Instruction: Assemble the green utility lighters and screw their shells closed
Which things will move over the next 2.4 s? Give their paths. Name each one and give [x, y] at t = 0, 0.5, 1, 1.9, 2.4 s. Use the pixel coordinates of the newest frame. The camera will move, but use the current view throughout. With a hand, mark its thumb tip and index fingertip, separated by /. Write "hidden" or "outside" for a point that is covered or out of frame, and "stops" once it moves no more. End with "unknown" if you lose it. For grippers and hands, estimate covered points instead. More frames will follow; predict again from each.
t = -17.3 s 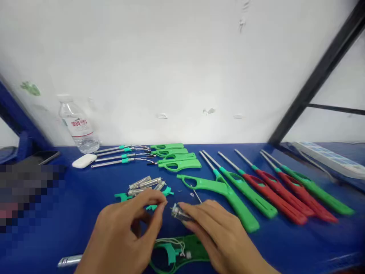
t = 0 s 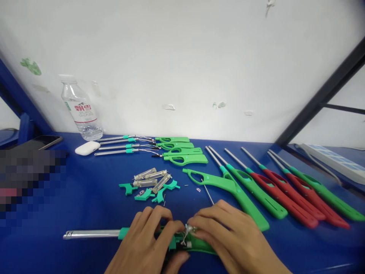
right hand: [201, 229]/[190, 226] [199, 227]/[192, 222] [198, 226]/[193, 227] [193, 235]/[186, 229] [194, 231]/[186, 228]

